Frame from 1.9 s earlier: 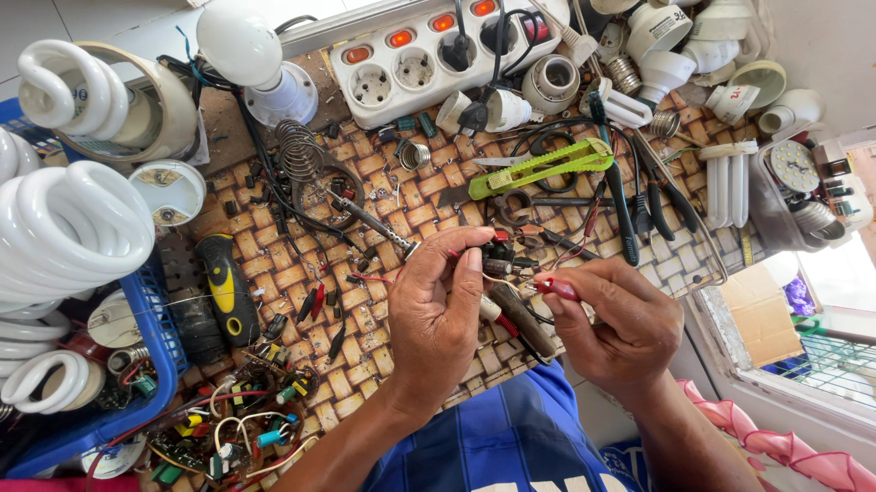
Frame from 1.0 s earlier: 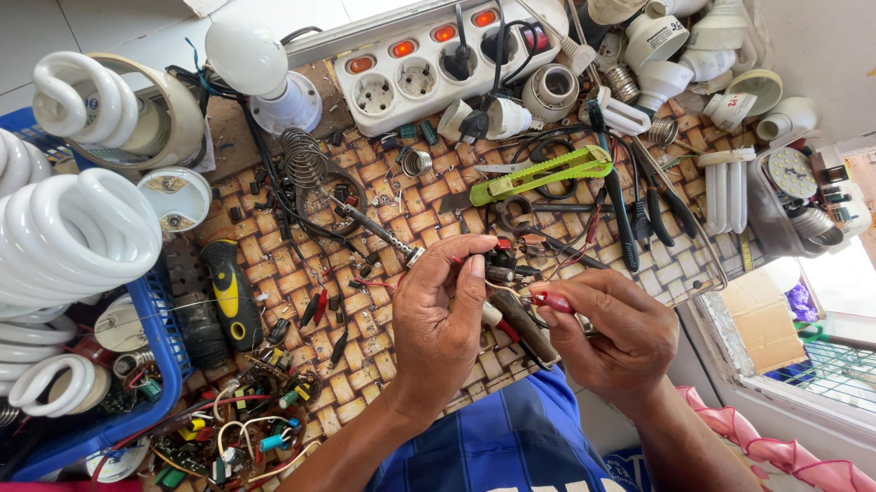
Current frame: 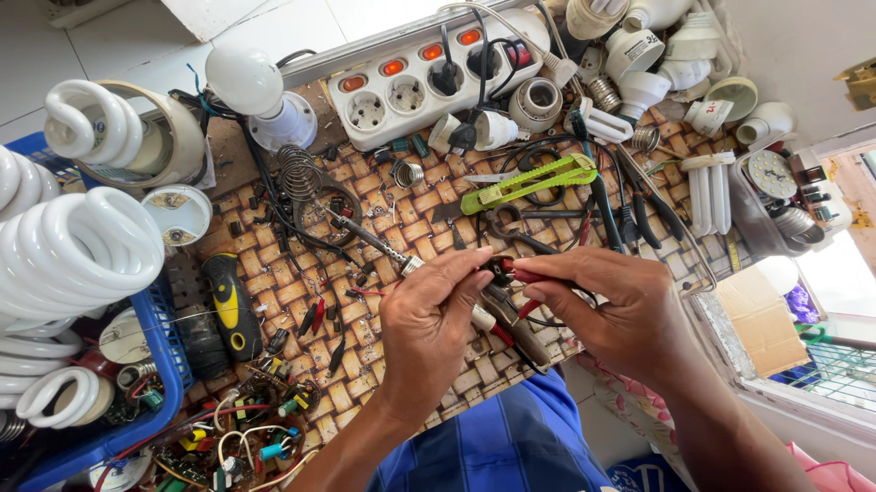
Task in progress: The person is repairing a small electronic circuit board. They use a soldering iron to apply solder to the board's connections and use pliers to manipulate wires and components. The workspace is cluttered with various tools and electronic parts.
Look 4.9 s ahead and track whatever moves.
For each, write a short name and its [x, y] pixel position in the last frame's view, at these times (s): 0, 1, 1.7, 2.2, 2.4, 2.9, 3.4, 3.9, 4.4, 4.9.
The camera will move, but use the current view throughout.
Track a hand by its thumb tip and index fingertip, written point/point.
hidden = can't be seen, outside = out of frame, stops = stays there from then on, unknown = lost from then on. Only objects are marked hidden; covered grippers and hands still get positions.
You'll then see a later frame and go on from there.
small round circuit board: [495, 271] [498, 280] [497, 281] [492, 270] hidden hidden hidden [493, 255] [486, 248] hidden
black power cord with red alligator clips: [526, 276] [511, 269] [508, 269] [514, 266] [515, 292] [552, 284] [529, 278] [509, 241] [489, 158] [331, 147]
left hand: [486, 275]/[488, 253] [488, 276]/[490, 258] [490, 278]/[494, 260] [484, 284]/[473, 246] [510, 281]/[518, 253] [503, 259]/[510, 226] [497, 248]/[504, 243] [483, 264]/[487, 251] [482, 266]/[484, 256] [484, 267]/[486, 260]
right hand: [531, 290]/[522, 265] [518, 274]/[513, 258] [520, 273]/[507, 257] [528, 275]/[517, 239] [528, 283]/[514, 245] [662, 201]/[664, 184] [626, 197]/[626, 190] [654, 163]/[656, 154] [583, 97]/[577, 89] [414, 65]/[416, 56]

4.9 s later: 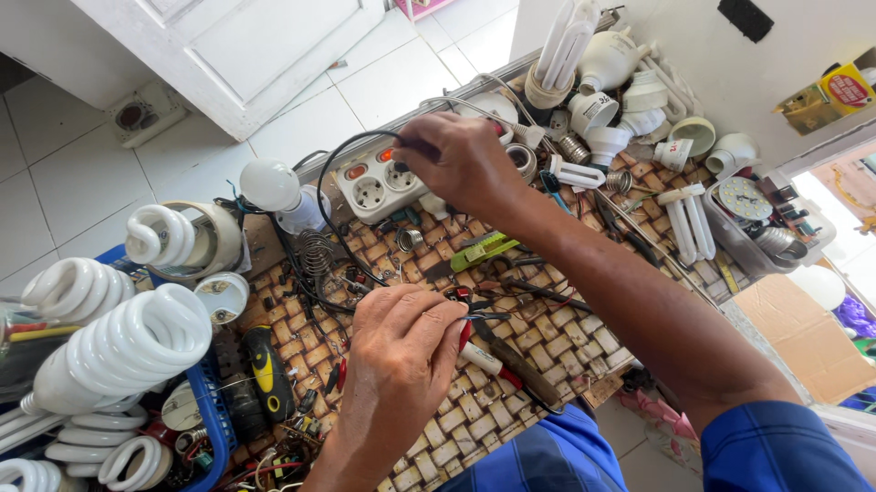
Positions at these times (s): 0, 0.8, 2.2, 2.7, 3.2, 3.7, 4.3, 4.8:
black power cord with red alligator clips: [335, 232] [332, 239] [331, 241] [332, 243] [349, 244] [497, 217] [486, 237] [552, 292]
left hand: [466, 317]/[466, 310] [460, 317]/[461, 311] [464, 317]/[463, 312] [460, 317]/[461, 311] [472, 320]/[471, 311] [518, 290]/[529, 283] [537, 326]/[561, 304] [510, 313]/[524, 239]
right hand: [400, 157]/[401, 149] [383, 160]/[400, 154] [386, 166]/[401, 161] [384, 167]/[399, 160] [416, 152]/[426, 144] [598, 211]/[606, 196] [537, 272]/[526, 282] [565, 293]/[555, 291]

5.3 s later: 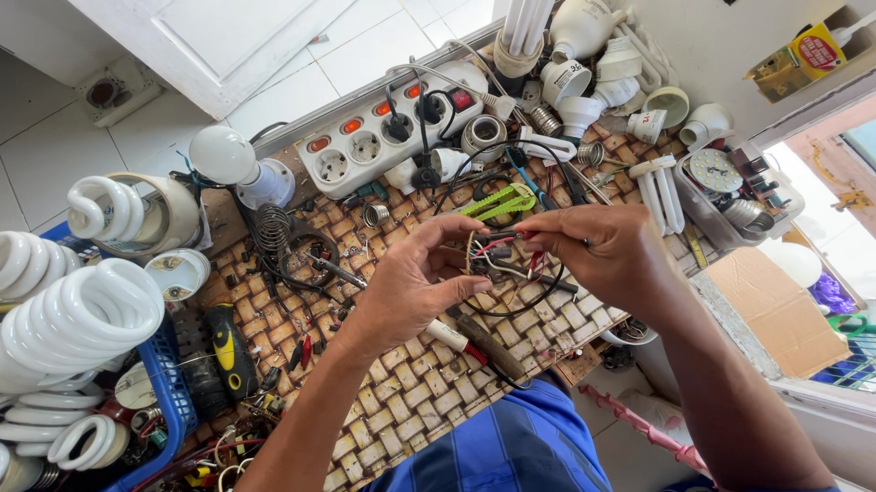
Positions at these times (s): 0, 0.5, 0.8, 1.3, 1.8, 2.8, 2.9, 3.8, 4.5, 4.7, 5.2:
small round circuit board: [479, 256] [457, 233] [442, 224] [426, 224] [414, 234] [422, 257] [425, 260] [423, 264] [432, 265] [430, 265] [420, 266]
black power cord with red alligator clips: [531, 246] [535, 239] [548, 211] [538, 202] [528, 192] stops
short white wire: [504, 269] [486, 238] hidden hidden hidden [435, 267] [436, 272] [422, 269] [440, 268] [437, 265] [428, 262]
small black-handled tool: hidden hidden hidden hidden hidden hidden hidden [496, 246] [505, 256] [506, 251] [549, 201]
left hand: [493, 287]/[484, 226] [473, 261]/[453, 207] [463, 252]/[437, 199] [448, 253]/[431, 203] [431, 261]/[415, 212] [437, 279]/[410, 227] [438, 282]/[413, 228] [432, 288]/[425, 236] [446, 293]/[428, 239] [443, 290]/[427, 238] [426, 289]/[419, 240]
right hand: [528, 239]/[521, 226] [520, 241]/[519, 227] [537, 213]/[536, 200] [479, 257]/[476, 251] [453, 254]/[444, 242] [451, 271]/[447, 257] [454, 275]/[449, 268] [473, 249]/[467, 248] [466, 268]/[467, 265] [470, 270]/[474, 272] [503, 219]/[508, 218]

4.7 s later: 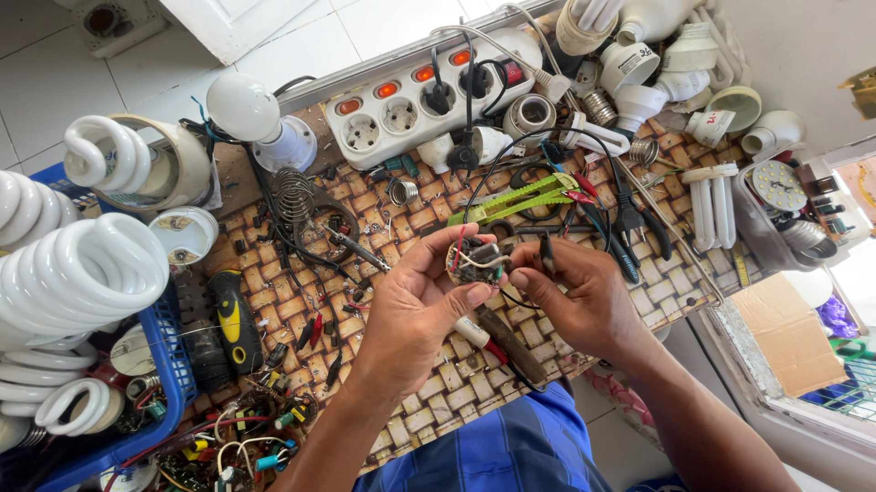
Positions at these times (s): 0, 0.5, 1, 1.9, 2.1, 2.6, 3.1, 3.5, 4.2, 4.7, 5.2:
small round circuit board: [474, 262] [465, 264] [480, 287] [475, 281] [469, 283] [469, 303] [446, 320] [413, 338] [362, 379] [323, 378] [302, 370]
soldering iron with white collar: [458, 324] [458, 324] [458, 324] [458, 324] [458, 324] [458, 324] [458, 324] [458, 324] [458, 324] [407, 286] [452, 293]
short white wire: [482, 264] [475, 260] [502, 283] [479, 243] [468, 245] [484, 266] [471, 279] [422, 277] [331, 346] [276, 351] [251, 332]
small black-handled tool: [546, 251] [599, 202] [454, 206] stops
left hand: [487, 292]/[472, 232] [471, 291]/[465, 234] [500, 321]/[466, 257] [496, 316]/[459, 259] [494, 311]/[452, 265] [483, 325]/[455, 276] [471, 330]/[442, 290] [446, 352]/[404, 316] [348, 368]/[351, 364] [295, 368]/[303, 363] [273, 350]/[272, 350]
right hand: [515, 272]/[517, 274] [555, 219]/[558, 218] [509, 289]/[510, 260] [519, 303]/[525, 300] [521, 319]/[527, 326] [498, 265]/[493, 267] [489, 247]/[493, 254] [516, 246]/[513, 259] [381, 375]/[365, 358] [417, 319]/[427, 292] [459, 333]/[460, 303]

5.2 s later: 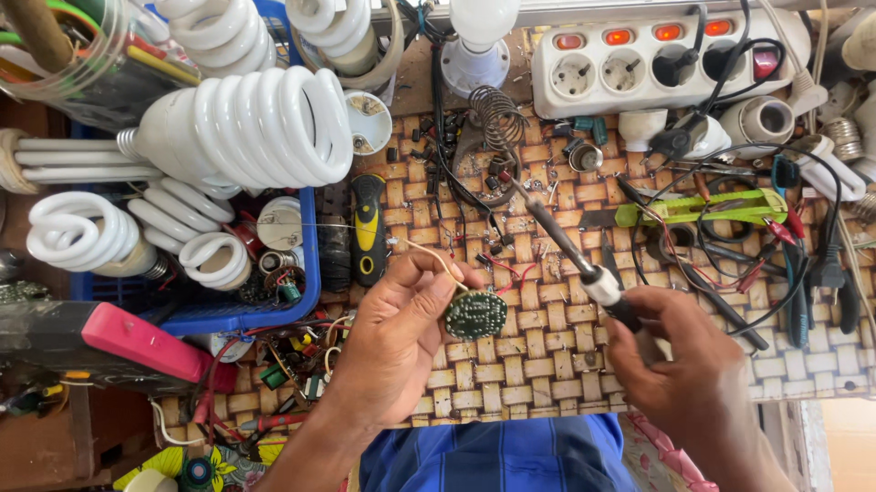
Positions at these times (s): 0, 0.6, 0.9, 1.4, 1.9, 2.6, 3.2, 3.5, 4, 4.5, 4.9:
small round circuit board: [475, 314] [453, 314] [441, 322] [440, 330] [441, 335] [456, 325] [461, 325] [458, 331] [460, 331] [466, 332] [469, 332]
soldering iron with white collar: [601, 286] [629, 333] [622, 330] [611, 328] [610, 327] [609, 326] [605, 330] [606, 332] [612, 334] [612, 336] [615, 343]
short white wire: [433, 256] [436, 241] [441, 244] [442, 246] [453, 253] [461, 247] [465, 249] [460, 246] [462, 254] stops
left hand: [449, 282]/[449, 282] [448, 266]/[450, 280] [451, 269]/[449, 287] [455, 274]/[440, 294] [463, 284]/[439, 303] [461, 272]/[457, 283] [463, 279]/[460, 288] [460, 278]/[456, 296] [462, 279]/[457, 297] [465, 281]/[457, 296] [470, 284]/[463, 299]
right hand: [615, 332]/[628, 301] [633, 355]/[644, 320] [620, 351]/[638, 319] [611, 347]/[622, 321] [612, 347]/[624, 314] [612, 347]/[624, 316] [612, 355]/[621, 321] [610, 354]/[619, 321] [612, 355]/[624, 323] [615, 355]/[626, 325] [618, 363]/[626, 334]

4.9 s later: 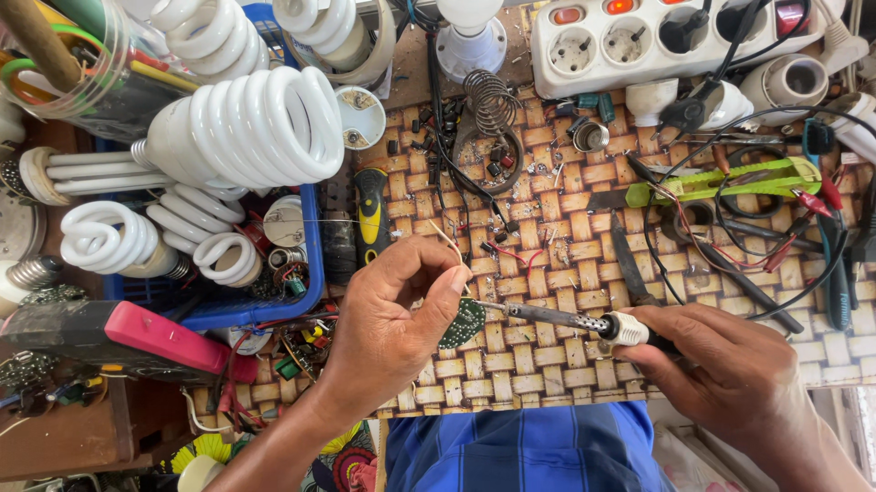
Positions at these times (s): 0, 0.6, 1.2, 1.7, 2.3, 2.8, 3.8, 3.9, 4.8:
small round circuit board: [461, 323] [467, 315] [482, 309] [524, 306] [586, 303] [622, 294] [587, 304] [587, 303] [582, 299]
soldering iron with white collar: [626, 329] [625, 329] [622, 326] [619, 296] [627, 277] [677, 277] [637, 282] stops
short white wire: [452, 245] [439, 250] [432, 257] [467, 270] [480, 263] [523, 238] [610, 188] stops
left hand: [462, 275]/[455, 289] [459, 279]/[457, 284] [459, 287]/[456, 283] [498, 287]/[499, 285] [512, 279]/[517, 277] [561, 261]/[565, 238] [574, 298]/[582, 277] [568, 294]/[576, 288] [546, 294]/[549, 289]
right hand: [627, 350]/[635, 320] [624, 349]/[635, 319] [623, 343]/[634, 316] [577, 358]/[605, 298] [567, 327]/[591, 274] [619, 325]/[637, 259] [593, 339]/[596, 270] [593, 339]/[594, 272] [605, 343]/[608, 263]

